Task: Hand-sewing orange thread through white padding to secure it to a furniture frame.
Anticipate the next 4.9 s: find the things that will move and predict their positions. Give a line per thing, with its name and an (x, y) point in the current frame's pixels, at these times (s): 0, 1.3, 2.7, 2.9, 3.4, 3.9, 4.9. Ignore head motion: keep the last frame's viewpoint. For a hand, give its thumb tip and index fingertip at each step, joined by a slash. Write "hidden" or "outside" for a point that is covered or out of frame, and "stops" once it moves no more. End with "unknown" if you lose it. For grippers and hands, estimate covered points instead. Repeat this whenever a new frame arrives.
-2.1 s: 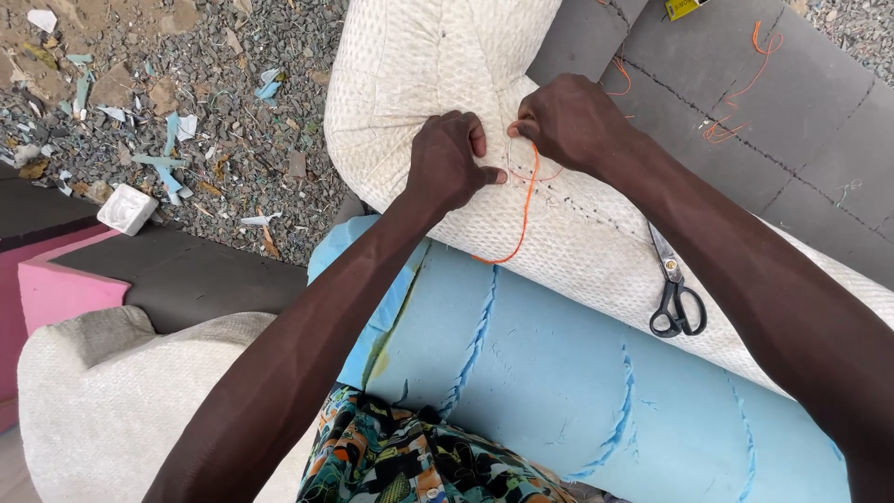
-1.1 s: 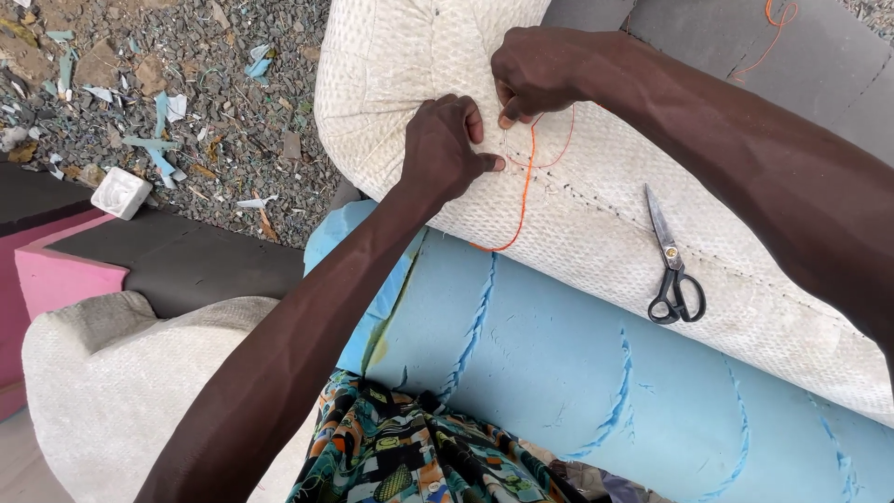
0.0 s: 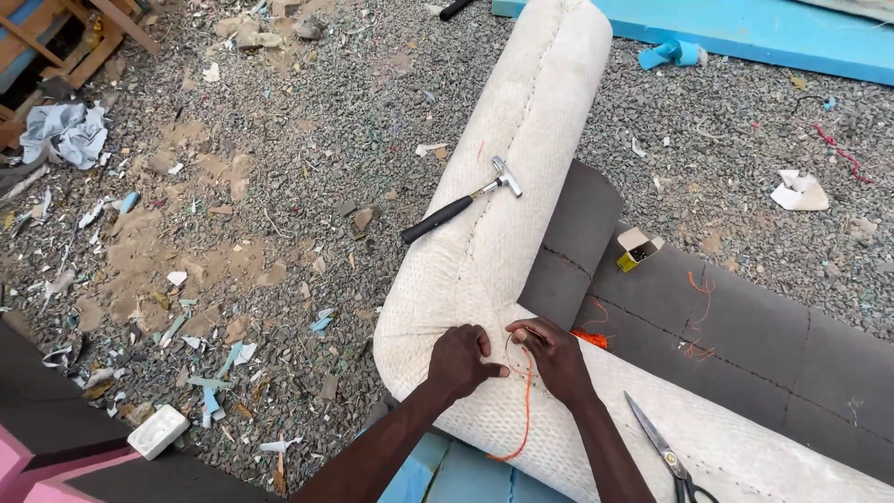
length of orange thread: (528, 408) (526, 410) (525, 412) (527, 412) (527, 390) stops
left hand: (505, 374)/(483, 357) (500, 355)/(486, 353) (501, 358)/(486, 355) (501, 357)/(486, 354) (500, 351)/(485, 347) (499, 348)/(485, 344) (498, 350)/(490, 334)

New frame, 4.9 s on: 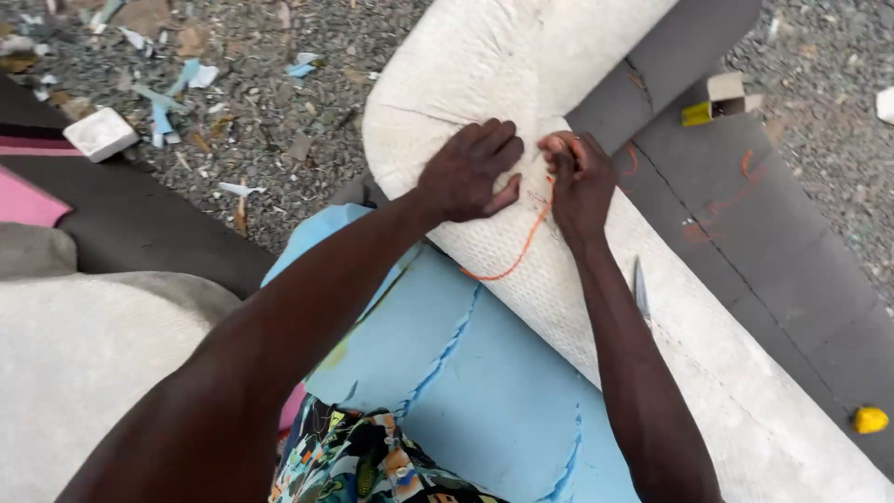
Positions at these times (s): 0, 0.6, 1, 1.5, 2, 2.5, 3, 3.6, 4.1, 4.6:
curved metal needle: (541, 152) (535, 159) (538, 164) (548, 155) (582, 157) (582, 161) (563, 161) (551, 162) (540, 163) (534, 162)
length of orange thread: (531, 235) (538, 232) (540, 231) (540, 234) (545, 222) stops
left hand: (519, 177)/(516, 153) (526, 171)/(512, 157) (526, 169)/(513, 153) (526, 169)/(513, 155) (532, 182)/(513, 162) (536, 183)/(510, 160) (535, 186)/(518, 154) (533, 182)/(534, 164) (535, 180)/(523, 163) (534, 185)/(522, 158)
right hand: (560, 138)/(541, 148) (546, 131)/(535, 156) (549, 143)/(537, 158) (570, 135)/(551, 149) (587, 156)/(583, 147) (588, 159)/(583, 159) (565, 148)/(568, 159) (561, 146)/(567, 156) (547, 147)/(552, 159) (540, 150)/(544, 159)

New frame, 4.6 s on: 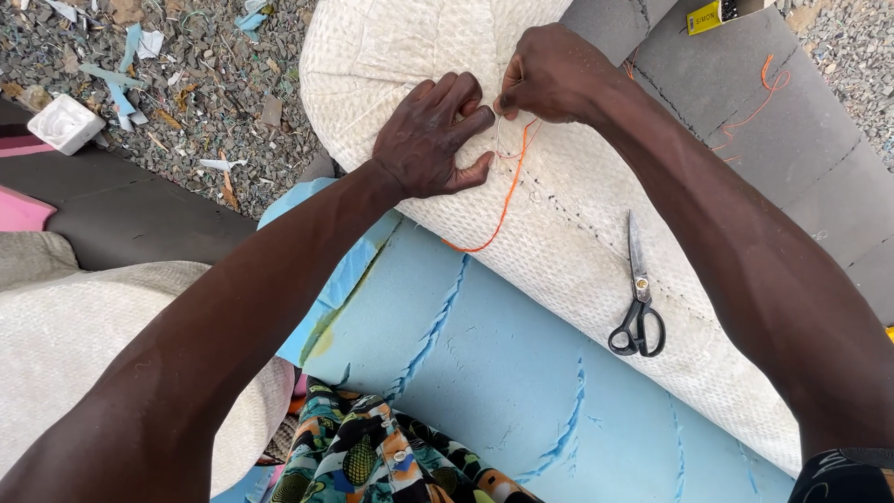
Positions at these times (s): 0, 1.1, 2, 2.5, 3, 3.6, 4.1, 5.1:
curved metal needle: (499, 122) (535, 181) (525, 182) (524, 187) (521, 179) (522, 186) (569, 138) (501, 130)
length of orange thread: (514, 184) (507, 210) (502, 208) (500, 204) (496, 202) (501, 221) (508, 213) (507, 198)
left hand: (496, 153)/(479, 123) (497, 153)/(470, 134) (497, 153)/(475, 139) (492, 157)/(472, 139) (489, 155)/(469, 138) (479, 156)/(471, 148) (471, 201)/(499, 168) (472, 199)/(492, 156)
right hand: (504, 107)/(509, 117) (560, 192)/(539, 187) (544, 193)/(522, 186) (531, 201)/(509, 197) (534, 192)/(513, 201) (540, 185)/(522, 196) (585, 146)/(571, 140) (517, 121)/(526, 137)

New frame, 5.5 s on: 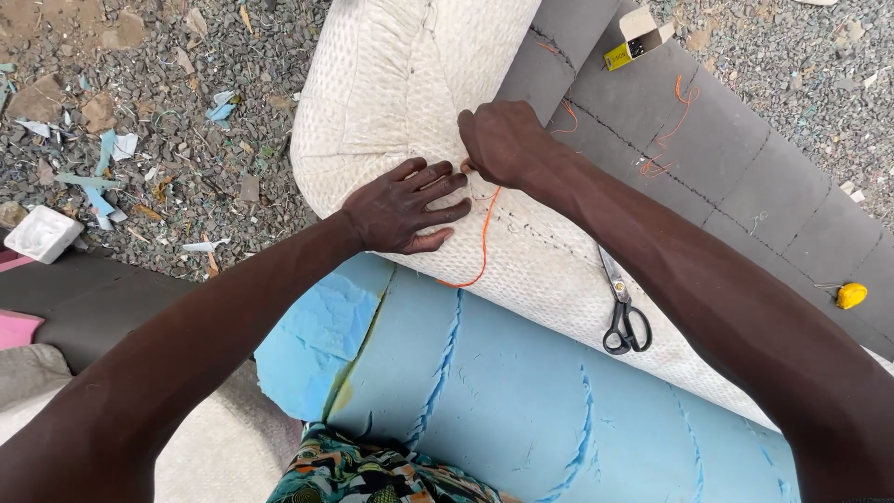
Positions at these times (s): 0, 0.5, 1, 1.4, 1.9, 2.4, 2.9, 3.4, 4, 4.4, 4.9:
curved metal needle: (467, 172) (458, 165) (455, 173) (469, 169) (466, 158) (499, 143) (658, 159) (502, 133) (482, 161) (476, 165) (469, 169)
length of orange thread: (485, 231) (485, 222) (485, 219) (479, 224) (481, 216) (484, 209) (583, 262) (548, 234) (542, 242) (544, 239) (530, 244)
right hand: (468, 158)/(484, 139) (458, 170)/(470, 158) (457, 175)/(466, 165) (486, 167)/(482, 159) (479, 148)/(480, 153) (510, 143)/(512, 144) (677, 180)/(673, 176) (521, 137)/(509, 133) (497, 158)/(494, 154) (488, 160)/(491, 158) (480, 158)/(489, 162)

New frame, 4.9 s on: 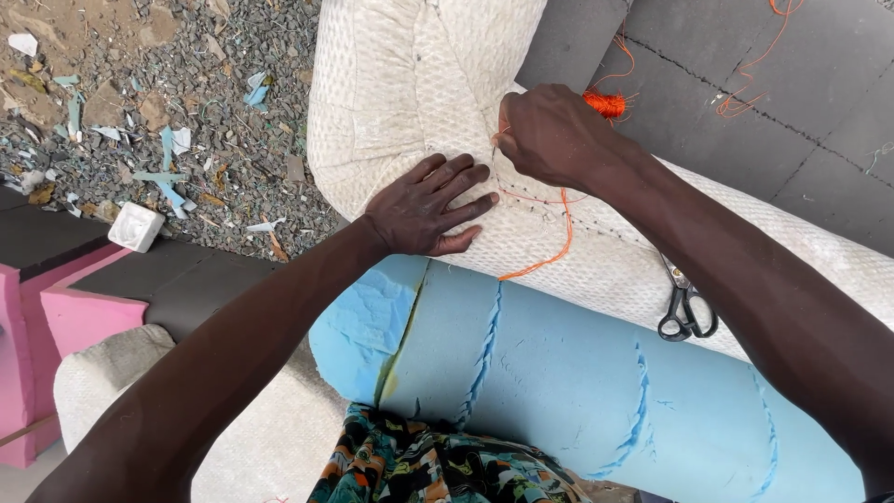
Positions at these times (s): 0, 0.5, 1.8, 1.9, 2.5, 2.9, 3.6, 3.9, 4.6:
curved metal needle: (494, 151) (490, 153) hidden hidden hidden (488, 171) (508, 219) (495, 242) (623, 289)
length of orange thread: (568, 231) (545, 202) (539, 205) (536, 209) (533, 250) (534, 228) (575, 210) (579, 219) (583, 300)
left hand: (483, 225)/(494, 198) (483, 226)/(491, 199) (481, 221)/(487, 199) (479, 225)/(487, 200) (481, 237)/(496, 203) (484, 240)/(489, 197) (514, 223)/(504, 232) (501, 238)/(494, 260) (567, 289)/(568, 257)
right hand: (505, 138)/(517, 140) (504, 136)/(520, 143) (505, 166)/(516, 169) (500, 165)/(512, 179) (486, 142)/(502, 160) (487, 167)/(496, 159) (549, 270)/(546, 251) (505, 243)/(497, 232) (667, 318)/(629, 314)

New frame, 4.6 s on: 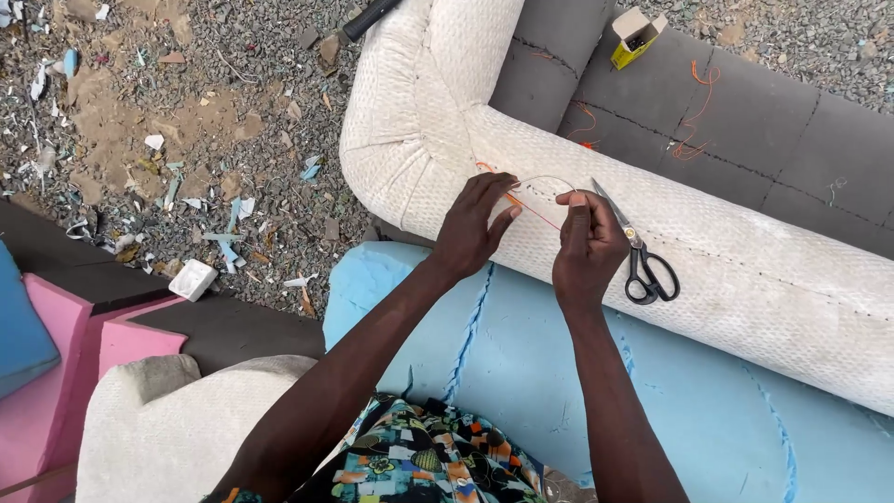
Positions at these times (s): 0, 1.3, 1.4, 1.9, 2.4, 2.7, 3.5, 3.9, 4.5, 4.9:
curved metal needle: (548, 177) (638, 198) (694, 205) (631, 155) (482, 139) (480, 141) (479, 143) (473, 149) stops
length of orange thread: (528, 207) (547, 241) (571, 213) (568, 193) (525, 173) (519, 172) (514, 174) (527, 171) stops
left hand: (520, 208)/(520, 187) (536, 318)/(532, 273) (503, 267)/(496, 233) (463, 147)/(457, 126) stops
right hand: (583, 196)/(557, 201) (632, 210)/(605, 213) (687, 213)/(663, 204) (646, 162)/(636, 156) (496, 128)/(488, 133) (496, 130)/(488, 135) (493, 132)/(486, 138) (481, 132)/(474, 138) stops

